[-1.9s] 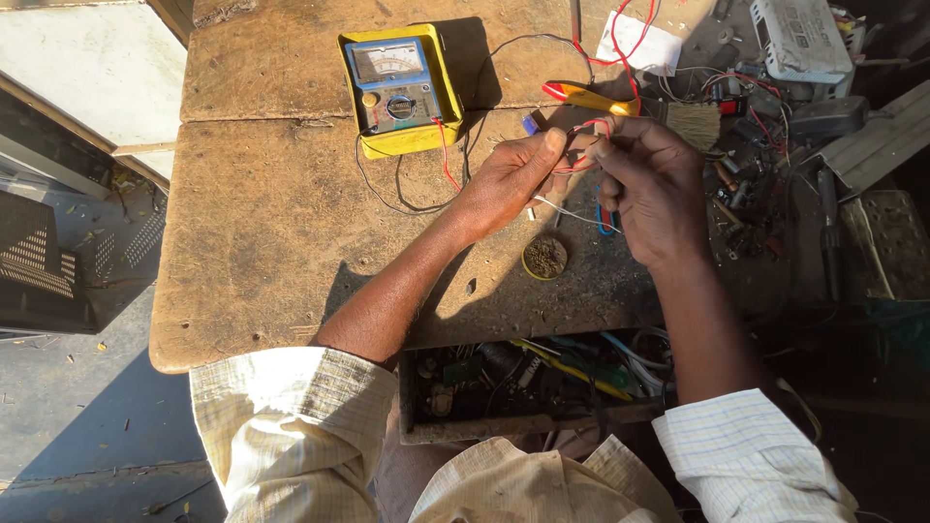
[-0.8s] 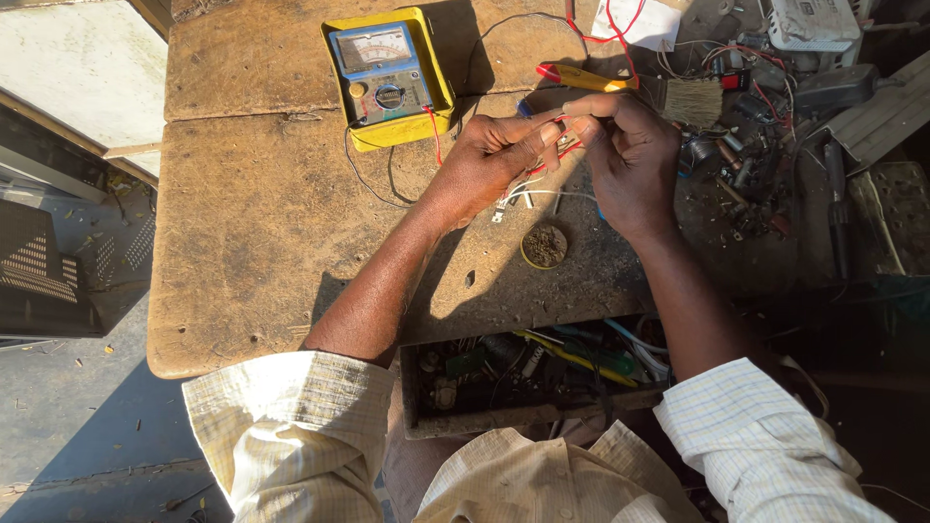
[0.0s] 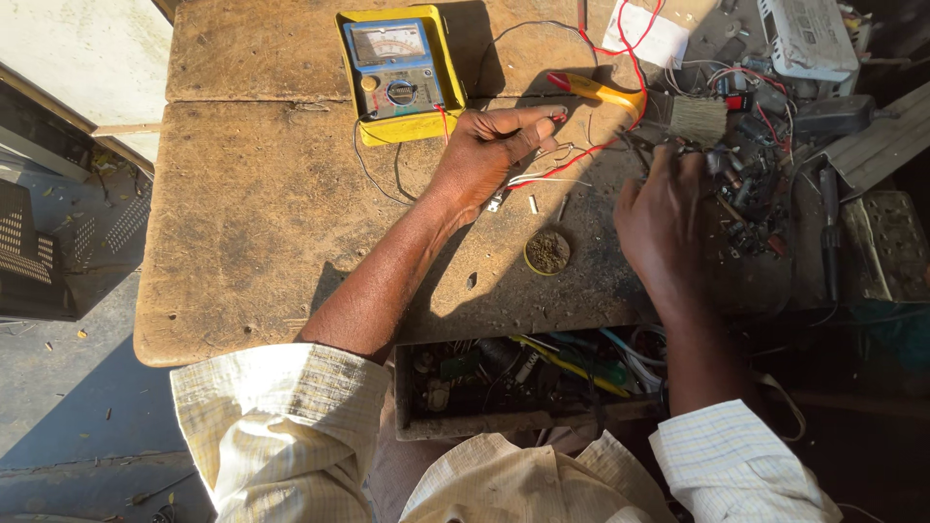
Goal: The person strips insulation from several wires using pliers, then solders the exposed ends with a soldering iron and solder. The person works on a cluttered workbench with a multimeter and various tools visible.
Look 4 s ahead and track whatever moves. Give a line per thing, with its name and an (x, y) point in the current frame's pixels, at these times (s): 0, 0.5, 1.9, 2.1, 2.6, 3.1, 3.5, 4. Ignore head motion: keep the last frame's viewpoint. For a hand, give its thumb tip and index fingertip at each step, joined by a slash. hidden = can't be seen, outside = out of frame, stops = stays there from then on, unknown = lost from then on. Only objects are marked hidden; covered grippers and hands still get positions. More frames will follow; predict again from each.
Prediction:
blue and red handled wire stripper pliers: (639, 157) (523, 250) (577, 189) (581, 190) (590, 190) (620, 189) (594, 202) (593, 201)
bundle of thin red, white and black wires: (538, 157) (538, 132) (555, 167) (556, 168) (558, 169) (557, 171) (565, 169) (566, 170)
left hand: (545, 131)/(556, 116) (544, 126)/(554, 109) (563, 143)/(574, 127) (564, 148)/(576, 130) (565, 151)/(580, 134) (563, 146)/(576, 132) (565, 149)/(579, 134) (560, 157)/(581, 142)
right hand: (630, 181)/(660, 154) (544, 271)/(547, 237) (591, 198)/(563, 198) (592, 197)/(563, 199) (596, 196)/(567, 204) (619, 197)/(587, 201) (601, 218)/(565, 214) (602, 217)/(565, 216)

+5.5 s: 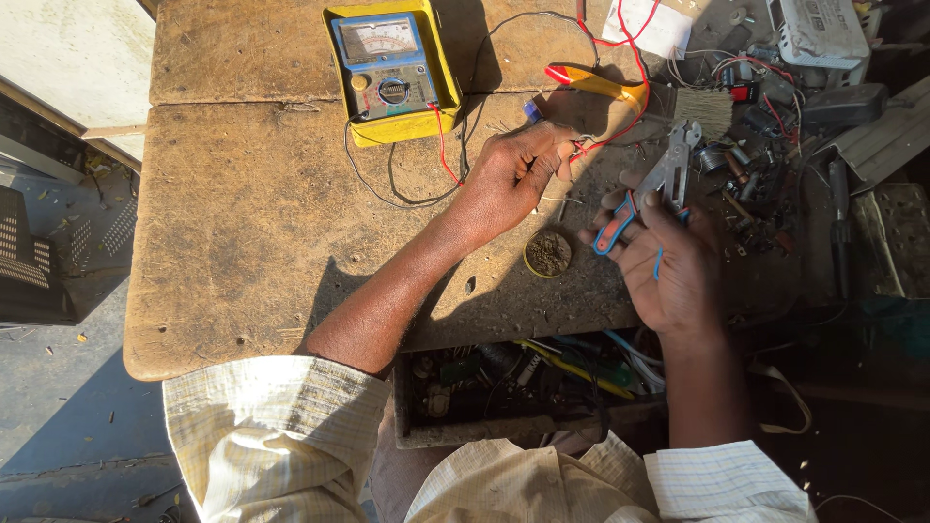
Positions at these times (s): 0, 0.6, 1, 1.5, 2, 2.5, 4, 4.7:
blue and red handled wire stripper pliers: (657, 186) (669, 135) (661, 135) (646, 143) (660, 133) (608, 175) (600, 176) (601, 181)
left hand: (558, 152)/(579, 137) (581, 162)/(582, 169) (575, 162)/(586, 151) (576, 150)/(583, 147) (578, 162)/(586, 162) (567, 144)/(580, 141) (591, 179)/(569, 148) (588, 184)/(544, 177)
right hand: (653, 198)/(629, 190) (610, 159)/(626, 139) (607, 158)/(620, 142) (592, 167)/(615, 152) (613, 161)/(624, 140) (607, 187)/(625, 146) (599, 189)/(609, 173) (593, 190)/(603, 192)

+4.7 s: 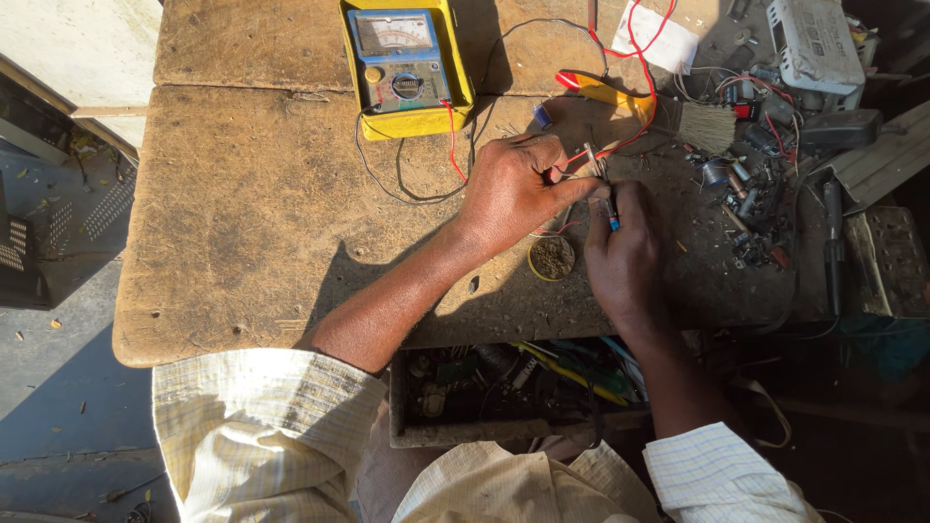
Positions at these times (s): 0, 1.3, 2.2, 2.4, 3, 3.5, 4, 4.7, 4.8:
blue and red handled wire stripper pliers: (604, 189) (684, 166) (609, 179) (609, 180) (606, 182) (601, 188) (654, 187) (657, 186) (648, 184)
bundle of thin red, white and black wires: (562, 182) (560, 195) (563, 197) (562, 198) (562, 201) (561, 209) (549, 197) stops
left hand: (592, 191)/(549, 182) (569, 148)/(568, 151) (578, 156)/(589, 148) (581, 156)/(588, 149) (578, 160)/(583, 149) (587, 178)/(548, 175) (561, 136)/(567, 136) (566, 144)/(575, 140) (567, 143)/(578, 140)
right hand: (597, 197)/(605, 200) (651, 183)/(658, 159) (614, 195)/(626, 156) (611, 193)/(622, 162) (611, 200)/(617, 178) (607, 185)/(616, 189) (656, 170)/(637, 170) (633, 180)/(641, 166) (630, 180)/(640, 164)

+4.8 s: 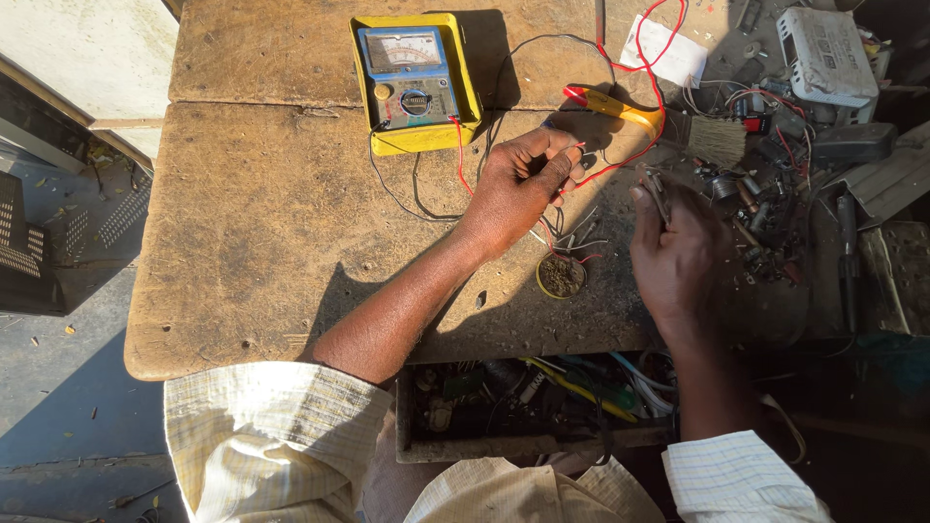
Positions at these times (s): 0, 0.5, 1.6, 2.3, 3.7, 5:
blue and red handled wire stripper pliers: (657, 198) (631, 186) (619, 193) (617, 191) (682, 184) (674, 202)
left hand: (575, 156)/(586, 154) (578, 157)/(591, 157) (581, 168)/(595, 171) (595, 184)/(591, 176) (577, 163)/(577, 167) (568, 147)/(569, 152)
right hand: (639, 194)/(649, 178) (627, 202)/(644, 169) (633, 215)/(637, 181) (619, 204)/(630, 181) (671, 192)/(669, 167) (632, 229)/(647, 221)

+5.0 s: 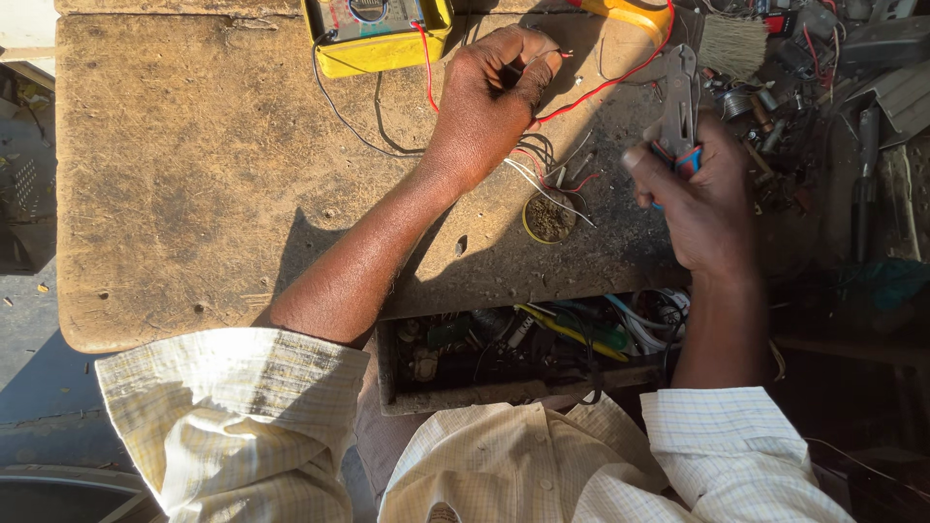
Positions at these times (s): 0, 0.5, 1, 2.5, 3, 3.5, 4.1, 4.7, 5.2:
blue and red handled wire stripper pliers: (679, 123) (667, 92) (671, 83) (655, 105) (620, 117) (619, 123) (617, 121) (613, 121) (606, 122)
bundle of thin red, white and black wires: (538, 150) (551, 137) (558, 133) (561, 132) (559, 134) (559, 136) (558, 138) (552, 138) (550, 134)
left hand: (558, 60)/(560, 66) (583, 104)/(562, 81) (579, 124)/(583, 93) (577, 99)/(582, 86) (580, 107)/(584, 91) (579, 108)/(585, 91) (580, 107)/(585, 93) (572, 105)/(576, 92) (566, 107)/(577, 91)
right hand: (630, 157)/(647, 147) (602, 134)/(634, 120) (645, 80)/(648, 66) (630, 112)/(662, 77) (616, 131)/(641, 86) (628, 141)/(637, 100) (619, 137)/(635, 111) (619, 144)/(631, 111) (618, 150)/(626, 113)

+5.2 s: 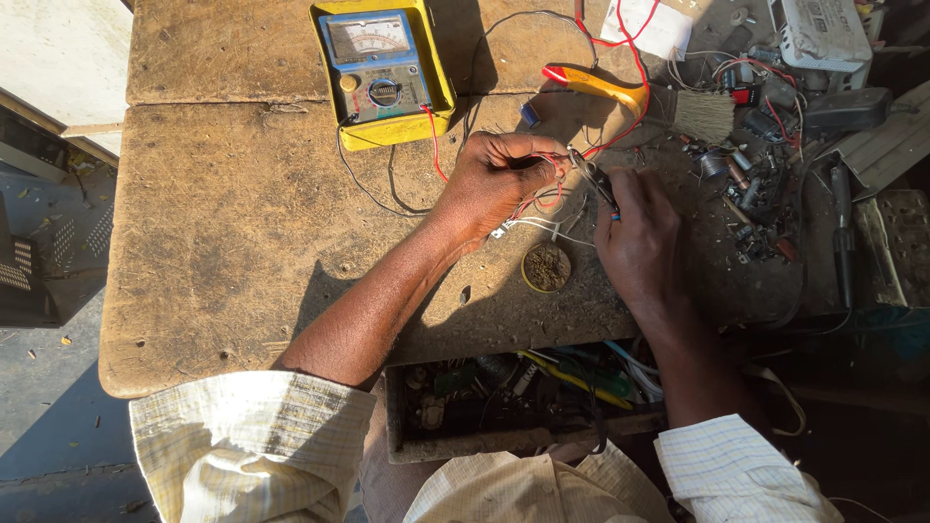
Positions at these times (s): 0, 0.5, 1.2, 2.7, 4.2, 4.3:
blue and red handled wire stripper pliers: (597, 182) (615, 179) (639, 158) (594, 231) (616, 240) (567, 264)
bundle of thin red, white and black wires: (546, 193) (553, 191) (569, 179) (534, 165) stops
left hand: (560, 169)/(569, 155) (556, 173)/(576, 157) (582, 148)/(603, 130) (536, 129)/(543, 123) (554, 145)/(552, 133) (554, 148)/(554, 138)
right hand: (610, 206)/(615, 174) (610, 184)/(621, 162) (618, 172)/(628, 159) (626, 206)/(633, 189) (627, 276)/(640, 262) (573, 293)/(585, 281)

